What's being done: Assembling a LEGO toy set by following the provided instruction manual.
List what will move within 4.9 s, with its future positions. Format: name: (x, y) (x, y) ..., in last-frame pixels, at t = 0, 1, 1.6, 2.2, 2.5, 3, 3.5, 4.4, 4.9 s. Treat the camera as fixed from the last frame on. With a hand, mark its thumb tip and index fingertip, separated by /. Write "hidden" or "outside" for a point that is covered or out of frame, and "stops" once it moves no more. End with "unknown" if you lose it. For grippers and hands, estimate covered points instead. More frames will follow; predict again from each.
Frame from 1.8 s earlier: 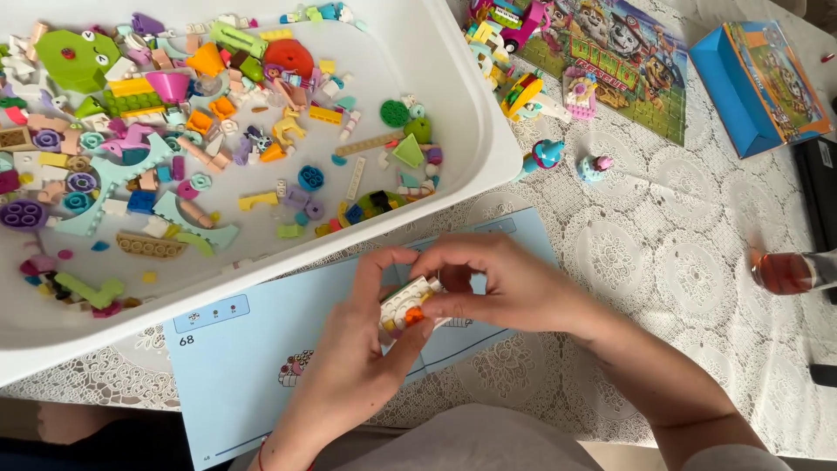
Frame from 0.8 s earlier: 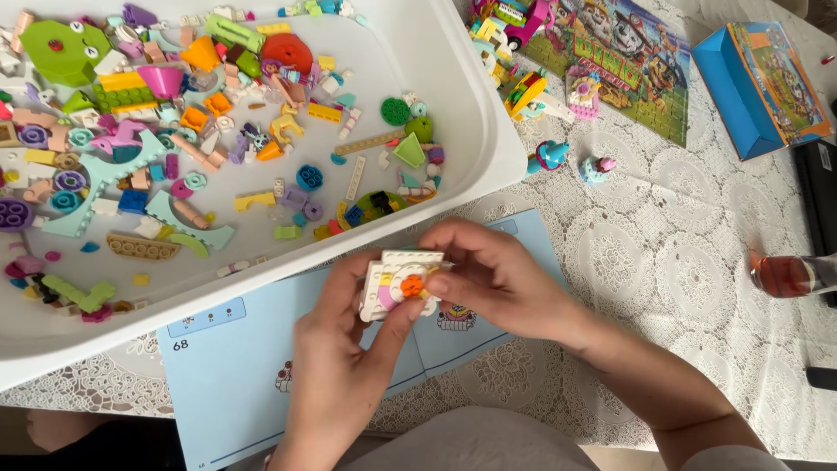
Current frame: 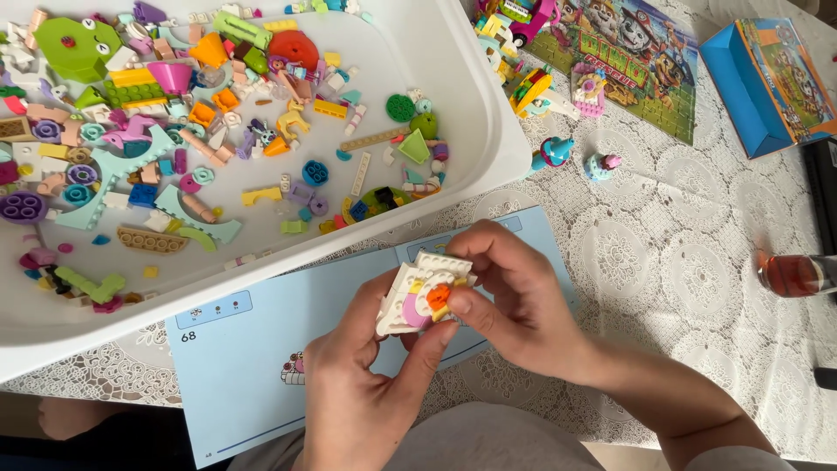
white LEGO assembly with pink and orange pieces: (424, 294) (432, 307) (425, 303) (427, 288) (443, 285) (448, 279) (444, 285) (475, 350) (480, 357)
yellow curved LEGO tile: (443, 310) (445, 317) (452, 307) (440, 307) (445, 305) (443, 297) (442, 309) (453, 370) (456, 376)
left hand: (446, 324)/(418, 271) (434, 327)/(422, 287) (437, 320)/(415, 286) (442, 323)/(430, 271) (445, 328)/(432, 278) (445, 326)/(441, 261) (441, 327)/(431, 274) (467, 365)/(460, 332) (476, 372)/(457, 337)
right hand: (452, 301)/(446, 265) (467, 313)/(455, 273) (464, 307)/(452, 268) (456, 317)/(461, 292) (455, 314)/(472, 295) (458, 309)/(465, 296) (460, 316)/(465, 305) (476, 368)/(505, 300) (480, 374)/(521, 304)

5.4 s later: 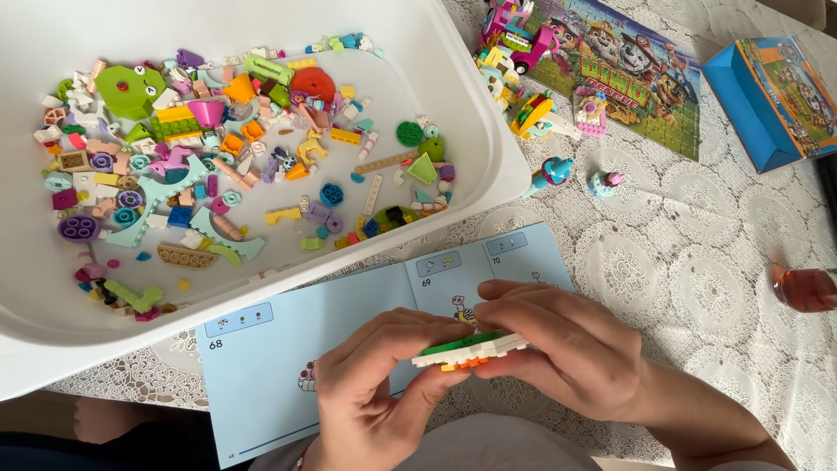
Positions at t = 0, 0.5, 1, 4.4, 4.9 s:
white LEGO assembly with pink and orange pieces: (469, 352) (453, 334) (457, 336) (483, 253) (447, 282)
yellow curved LEGO tile: (450, 368) (463, 351) (441, 353) (478, 268) (445, 303)
left hand: (466, 363)/(453, 333) (451, 361)/(438, 336) (455, 356)/(439, 332) (406, 336)/(370, 253) (430, 309)/(425, 257)
right hand: (479, 365)/(494, 300) (476, 379)/(480, 280) (472, 350)/(472, 296) (481, 282)/(460, 212) (453, 318)/(451, 224)

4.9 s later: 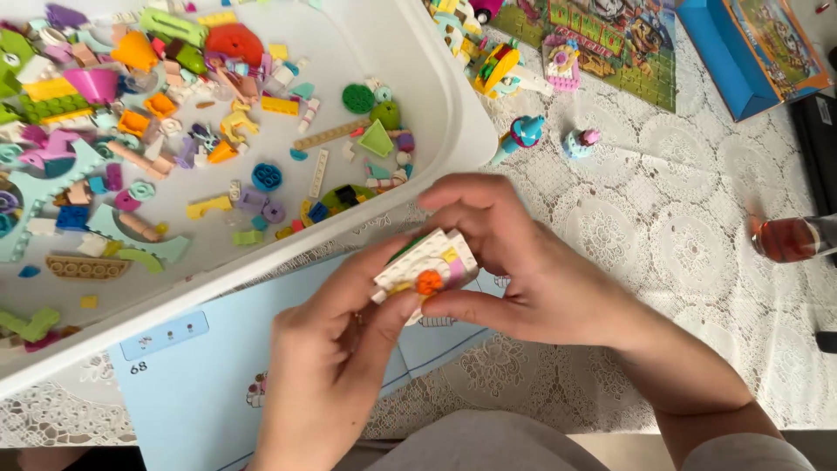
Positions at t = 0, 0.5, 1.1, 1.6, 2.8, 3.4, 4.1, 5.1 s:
white LEGO assembly with pink and orange pieces: (426, 271) (421, 276) (455, 320) (433, 315) (398, 281) (392, 286) (404, 311) (475, 380)
yellow curved LEGO tile: (425, 296) (399, 304) (427, 348) (448, 339) (420, 290) (403, 299) hidden hidden
left hand: (408, 302)/(399, 242) (411, 311)/(389, 262) (430, 341)/(414, 307) (418, 344)/(399, 313) (419, 313)/(406, 255) (418, 321)/(401, 247) (430, 324)/(421, 293) (464, 395)/(469, 341)
right hand: (435, 312)/(427, 203) (438, 317)/(430, 250) (456, 344)/(456, 292) (446, 359)/(431, 287) (434, 298)/(428, 265) (425, 331)/(394, 284) (433, 333)/(418, 315) (482, 404)/(505, 331)

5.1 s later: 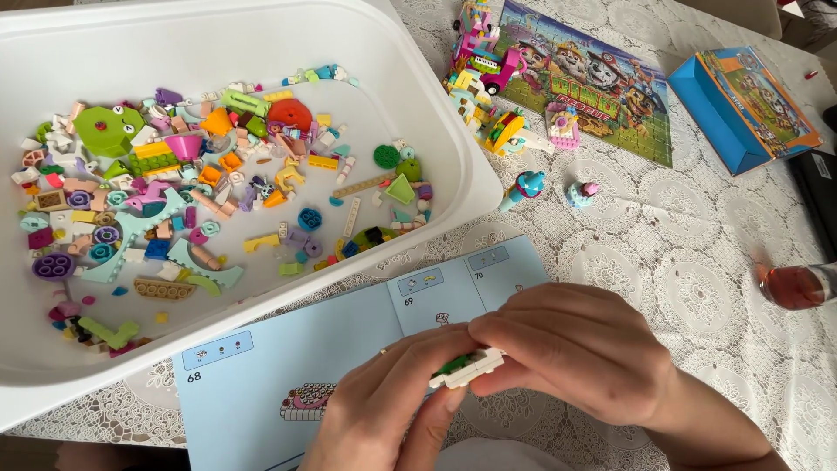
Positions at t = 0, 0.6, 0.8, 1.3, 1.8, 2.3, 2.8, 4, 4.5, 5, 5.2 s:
white LEGO assembly with pink and orange pieces: (467, 368) (499, 419) (492, 411) (474, 391) (464, 379) (449, 341) (440, 330) (438, 365) (452, 394) (463, 424) (468, 424)
yellow curved LEGO tile: hidden hidden hidden hidden (464, 391) (447, 340) (445, 350) (449, 378) hidden hidden hidden
left hand: (460, 385)/(463, 338) (498, 406)/(489, 361) (493, 405)/(486, 363) (477, 398)/(468, 357) (463, 389)/(462, 348) (442, 353)/(450, 317) (442, 354)/(433, 309) (447, 370)/(448, 332) (463, 394)/(456, 363) (468, 431)/(468, 384) (474, 433)/(471, 382)
right hand: (473, 388)/(485, 320) (505, 400)/(520, 350) (496, 401)/(517, 348) (480, 408)/(500, 349) (469, 396)/(490, 342) (458, 356)/(478, 297) (466, 354)/(469, 328) (465, 364)/(493, 293) (469, 382)/(458, 333) (484, 389)/(467, 347) (485, 386)/(471, 348)

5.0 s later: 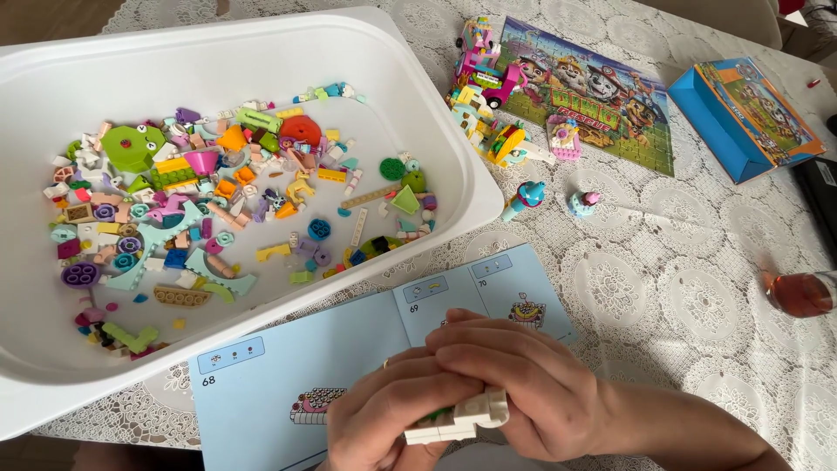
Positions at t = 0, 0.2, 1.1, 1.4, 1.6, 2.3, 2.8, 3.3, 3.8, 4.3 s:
white LEGO assembly with pink and orange pieces: (456, 416) (461, 416) (429, 337) (436, 354) (440, 361) (444, 362) (438, 360) (438, 357) (434, 355) (428, 356)
yellow curved LEGO tile: hidden hidden (446, 354) (473, 368) (477, 376) (478, 380) (474, 374) (475, 371) (466, 382) (454, 382)
left hand: (461, 421)/(461, 379) (465, 423)/(463, 377) (443, 370)/(436, 314) (449, 389)/(438, 329) (452, 394)/(443, 334) (454, 394)/(444, 336) (455, 396)/(444, 337) (450, 386)/(444, 334) (443, 383)/(441, 330) (435, 397)/(428, 323)
right hand: (477, 384)/(459, 344) (478, 381)/(463, 345) (458, 357)/(462, 338) (475, 377)/(498, 395) (476, 371)/(500, 398) (481, 367)/(511, 399) (471, 371)/(490, 393) (471, 385)/(514, 356) (481, 385)/(484, 360) (470, 382)/(469, 353)

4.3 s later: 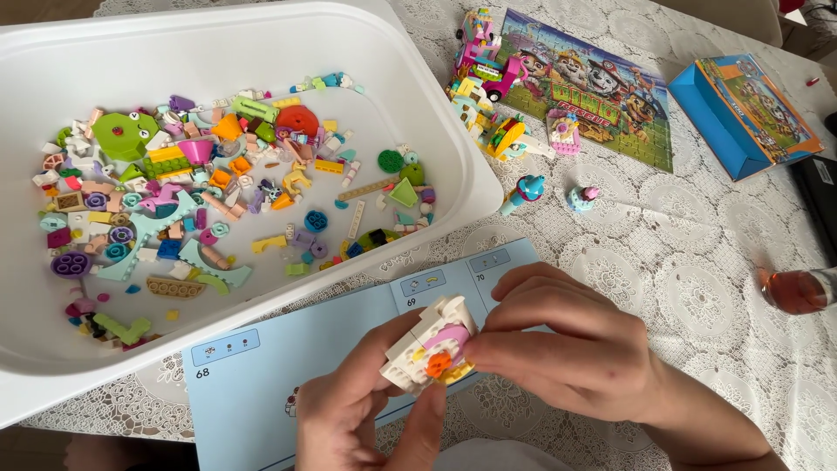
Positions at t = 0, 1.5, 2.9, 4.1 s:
white LEGO assembly with pink and orange pieces: (430, 345) (444, 352) (360, 304) (400, 309)
yellow curved LEGO tile: (458, 372) (458, 360) (556, 202) (411, 307)
left hand: (437, 387)/(431, 313) (457, 372)/(450, 317) (380, 331)/(346, 268) (423, 337)/(403, 281)
right hand: (473, 372)/(474, 343) (473, 355)/(480, 339) (568, 202)/(558, 184) (427, 311)/(422, 295)

